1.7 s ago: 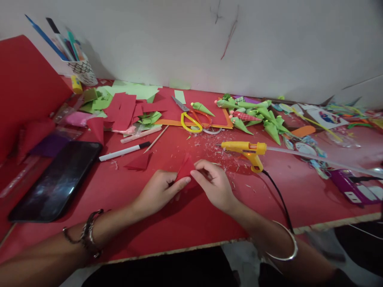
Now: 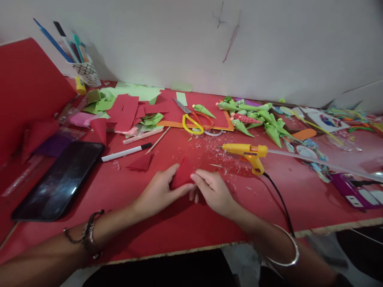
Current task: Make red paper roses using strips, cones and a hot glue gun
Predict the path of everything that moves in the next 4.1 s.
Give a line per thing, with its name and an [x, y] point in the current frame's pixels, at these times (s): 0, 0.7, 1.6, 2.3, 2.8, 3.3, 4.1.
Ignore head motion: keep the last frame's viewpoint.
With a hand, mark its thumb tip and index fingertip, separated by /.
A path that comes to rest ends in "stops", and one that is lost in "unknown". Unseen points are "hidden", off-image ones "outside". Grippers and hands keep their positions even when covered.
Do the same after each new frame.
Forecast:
folded red paper triangle: [183, 175] [193, 189] [182, 173] [185, 176] [185, 182] [179, 179] [184, 174]
left hand: [189, 181]/[182, 181] [195, 200]/[185, 204] [176, 168]/[178, 177] [190, 179]/[178, 193] [186, 174]/[171, 190] [178, 164]/[181, 181] [190, 184]/[188, 194]
right hand: [191, 174]/[195, 190] [197, 170]/[207, 185] [192, 180]/[190, 177] [193, 176]/[195, 171] [191, 175]/[199, 191] [191, 186]/[184, 179] [193, 176]/[194, 173]

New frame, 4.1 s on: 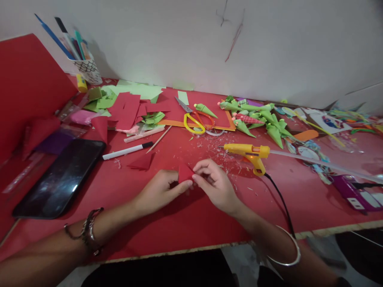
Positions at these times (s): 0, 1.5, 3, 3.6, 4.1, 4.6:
folded red paper triangle: [186, 173] [195, 183] [188, 176] [183, 180] [183, 183] [183, 186]
folded red paper triangle: [141, 163] [141, 163] [141, 163] [140, 162] [155, 176] [162, 182]
left hand: [191, 184]/[189, 194] [188, 180]/[179, 196] [183, 172]/[175, 184] [149, 165]/[144, 157] [156, 178]/[168, 174] [161, 184]/[170, 168]
right hand: [194, 175]/[195, 172] [195, 172]/[200, 189] [189, 184]/[188, 164] [190, 184]/[188, 184] [193, 184]/[187, 183] [194, 186]/[187, 188]

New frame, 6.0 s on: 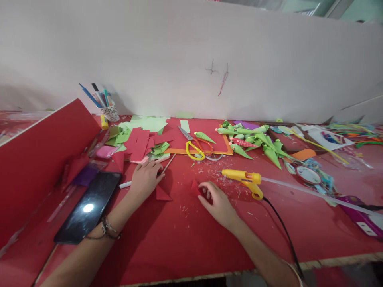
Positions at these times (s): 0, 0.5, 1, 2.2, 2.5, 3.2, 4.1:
thin wooden stick: [168, 164] [169, 162] [184, 208] [196, 200] [195, 199] [197, 197] [198, 198]
left hand: [162, 173]/[161, 172] [163, 168]/[161, 172] [175, 207]/[169, 214] [196, 202]/[198, 193] [195, 201]/[198, 194] [194, 197]/[194, 198] [195, 197]/[192, 200]
right hand: [202, 196]/[199, 189] [203, 198]/[202, 183] [197, 211]/[186, 201] [202, 200]/[197, 199] [202, 202]/[197, 201] [204, 202]/[199, 200] [202, 199]/[201, 200]

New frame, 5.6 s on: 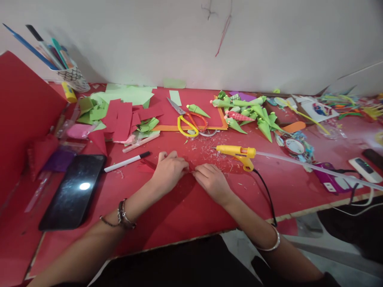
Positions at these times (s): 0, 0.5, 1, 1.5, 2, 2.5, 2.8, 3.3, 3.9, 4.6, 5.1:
folded red paper triangle: [189, 167] [189, 166] [190, 167] [189, 166] [184, 168] [177, 168] [170, 172] [175, 174] [174, 180] [174, 183] [174, 184]
left hand: [184, 169]/[184, 173] [185, 174]/[183, 178] [187, 172]/[184, 175] [184, 170]/[183, 173] [179, 174]/[177, 175] [175, 172]/[167, 184] [178, 180]/[176, 193] [177, 179]/[178, 185] [175, 185]/[172, 190] [173, 188]/[170, 190] [176, 187]/[164, 195]
right hand: [195, 176]/[193, 178] [195, 171]/[193, 176] [194, 173]/[192, 174] [195, 171]/[191, 172] [188, 174]/[191, 174] [189, 173]/[187, 172] [186, 178]/[184, 175] [184, 178]/[190, 180] [181, 184]/[183, 187] [178, 189]/[186, 204] [183, 184]/[183, 185]

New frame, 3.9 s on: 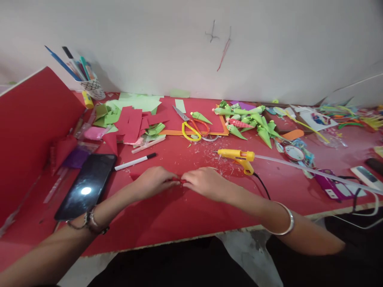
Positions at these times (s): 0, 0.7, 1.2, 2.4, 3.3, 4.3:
left hand: [179, 183]/[176, 188] [177, 185]/[174, 188] [180, 184]/[169, 192] [176, 182]/[169, 188] [175, 171]/[169, 173] [172, 181]/[160, 180]
right hand: [184, 182]/[186, 186] [182, 186]/[189, 201] [187, 183]/[187, 184] [183, 187]/[185, 188] [205, 184]/[206, 193] [213, 180]/[206, 183]

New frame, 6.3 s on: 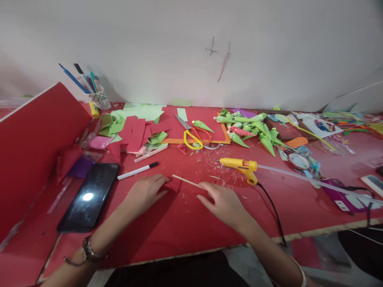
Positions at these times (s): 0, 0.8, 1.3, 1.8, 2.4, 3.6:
folded red paper triangle: [172, 185] [175, 178] [180, 186] stops
thin wooden stick: [189, 182] [173, 194] [178, 193] [179, 192] hidden hidden
left hand: [165, 190]/[169, 182] [167, 180]/[180, 175] [176, 196]/[181, 188] [177, 195]/[180, 189] [176, 192]/[177, 189] [177, 190]/[178, 188]
right hand: [201, 195]/[199, 187] [191, 191]/[183, 184] [186, 198]/[181, 193] [186, 194]/[183, 193] stops

